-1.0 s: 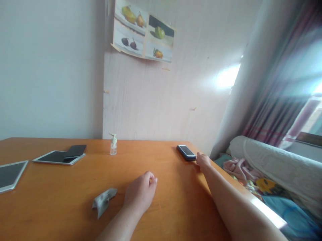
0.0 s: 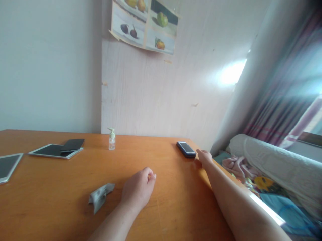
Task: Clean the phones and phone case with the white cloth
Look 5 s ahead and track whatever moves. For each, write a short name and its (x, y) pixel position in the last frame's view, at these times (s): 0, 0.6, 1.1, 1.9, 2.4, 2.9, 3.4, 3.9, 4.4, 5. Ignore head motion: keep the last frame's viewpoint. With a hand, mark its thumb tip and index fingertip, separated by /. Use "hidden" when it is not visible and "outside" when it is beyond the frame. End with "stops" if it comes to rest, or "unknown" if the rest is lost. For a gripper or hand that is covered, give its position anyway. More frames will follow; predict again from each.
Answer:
black phone with white sticker: hidden hidden hidden outside outside outside outside outside outside (109, 177)
clear phone case: hidden hidden hidden outside outside outside outside outside outside (110, 178)
left hand: (154, 175)/(151, 179) (154, 175)/(151, 179) (153, 173)/(151, 177) (143, 160)/(144, 161) (134, 163)/(137, 162) (62, 178)/(70, 175) outside outside outside (98, 195)/(95, 187)

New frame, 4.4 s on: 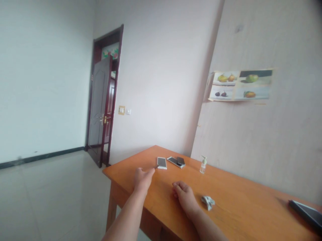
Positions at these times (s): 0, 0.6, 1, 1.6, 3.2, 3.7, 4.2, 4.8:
black phone with white sticker: (152, 169) (218, 188) (244, 200) (237, 194) (240, 198) (242, 199) (246, 201) (228, 193)
clear phone case: (174, 173) (218, 189) (244, 200) (237, 194) (239, 195) (242, 187) (245, 186) (241, 197)
left hand: (153, 169)/(145, 169) (217, 194)/(210, 189) (248, 205)/(232, 193) (230, 186)/(229, 188) (228, 178)/(229, 182) unknown
right hand: (173, 184)/(174, 190) (228, 183)/(220, 183) (248, 194)/(241, 194) (246, 188)/(239, 187) (250, 187)/(247, 191) (252, 186)/(246, 190) (258, 186)/(249, 190) (250, 190)/(250, 195)

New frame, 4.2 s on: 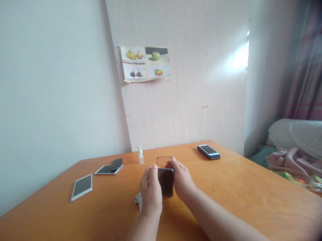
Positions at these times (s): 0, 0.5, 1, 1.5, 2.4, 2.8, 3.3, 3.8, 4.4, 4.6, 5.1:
black phone with white sticker: (165, 182) (156, 180) (155, 180) (154, 181) (146, 187) (167, 165) (164, 172) (165, 180) (163, 187) (163, 192) (163, 192)
clear phone case: (165, 165) (168, 173) (168, 172) (160, 170) (160, 168) (158, 172) (140, 173) stops
white cloth: (138, 199) (138, 199) (138, 199) (138, 199) (138, 199) (138, 199) (138, 199) hidden hidden hidden (157, 210)
left hand: (155, 167)/(156, 174) (138, 166)/(143, 165) (136, 168)/(140, 167) (138, 168)/(144, 167) (146, 166)/(153, 168) (165, 187)/(167, 188) (157, 182)/(153, 180) (153, 188)/(153, 187) (155, 187)/(155, 186) (153, 187)/(152, 186) (152, 200)/(157, 193)
right hand: (173, 158)/(169, 165) (173, 162)/(173, 167) (173, 164)/(175, 165) (165, 165)/(161, 176) (157, 184)/(155, 181) (172, 169)/(176, 161) (171, 177)/(174, 168) (174, 184)/(176, 176) (168, 185)/(176, 184) (176, 173)/(177, 174) (173, 186)/(173, 187)

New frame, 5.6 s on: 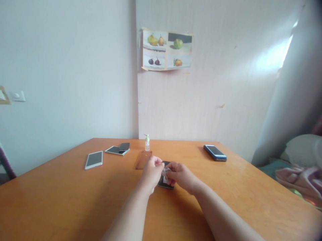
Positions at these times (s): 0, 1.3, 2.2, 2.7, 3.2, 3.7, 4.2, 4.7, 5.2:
white cloth: (166, 174) (178, 169) (161, 172) (159, 173) (160, 171) (160, 172) (166, 174) (157, 176) (162, 176)
small clear pump bottle: (147, 143) (147, 143) (147, 143) (147, 143) (147, 143) (147, 143) (147, 143) (148, 144) (156, 140)
left hand: (162, 164)/(161, 163) (166, 177)/(164, 169) (165, 185)/(163, 172) (166, 184)/(164, 169) (166, 186)/(164, 168) (167, 186)/(165, 173) (160, 172)/(162, 171) (164, 176)/(164, 171) (161, 176)/(162, 171)
right hand: (164, 172)/(165, 172) (182, 168)/(180, 169) (168, 177)/(163, 173) (165, 178)/(162, 174) (168, 175)/(164, 170) (167, 173)/(164, 169) (155, 148)/(158, 145) (146, 144)/(148, 143) (152, 140)/(156, 142)

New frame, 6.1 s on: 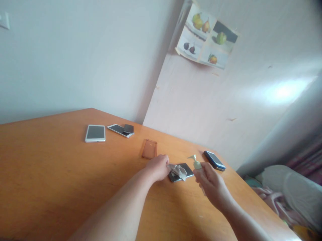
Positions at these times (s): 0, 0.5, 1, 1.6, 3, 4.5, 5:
small clear pump bottle: (200, 173) (192, 180) (196, 180) (194, 179) (194, 180) (188, 152) (169, 135)
left hand: (167, 167)/(167, 166) (168, 168)/(167, 166) (169, 167)/(168, 166) (169, 167)/(168, 165) (169, 168)/(168, 165) (166, 167)/(167, 165) (161, 162)/(162, 160)
right hand: (193, 172)/(194, 174) (188, 179)/(190, 182) (190, 177)/(189, 163) (190, 175)/(186, 161) (187, 174)/(185, 163) (187, 146)/(188, 147) (167, 131)/(170, 132)

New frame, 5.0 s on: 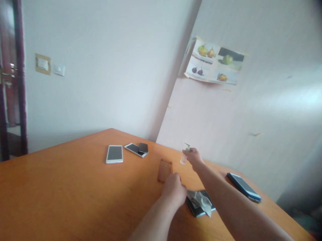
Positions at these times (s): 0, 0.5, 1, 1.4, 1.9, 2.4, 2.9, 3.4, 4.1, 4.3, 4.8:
black phone with white sticker: (201, 204) (201, 204) (201, 204) (201, 204) (201, 204) (201, 204) (201, 204) (198, 196) (198, 199) (201, 197) (198, 199)
white cloth: (201, 202) (196, 200) (200, 202) (201, 202) (200, 200) (200, 198) (200, 198) (203, 195) (205, 191) (194, 196) (200, 191)
small clear pump bottle: (186, 155) (175, 153) stops
left hand: (179, 187)/(181, 184) (182, 190)/(181, 184) (183, 190)/(182, 183) (183, 190)/(183, 185) (184, 189)/(186, 189) (192, 197)/(194, 200) (196, 197)/(197, 188) (193, 209)/(189, 187) (194, 210)/(190, 185) (194, 208)/(189, 183) (194, 210)/(189, 180)
right hand: (183, 150)/(186, 150) (173, 149)/(175, 148) (176, 149)/(181, 148) (206, 177)/(207, 183) (214, 195)/(219, 207) (207, 200)/(208, 204) (207, 202)/(203, 201) (206, 200)/(204, 205) (207, 204)/(197, 194) (203, 209)/(192, 196) (202, 201)/(193, 191)

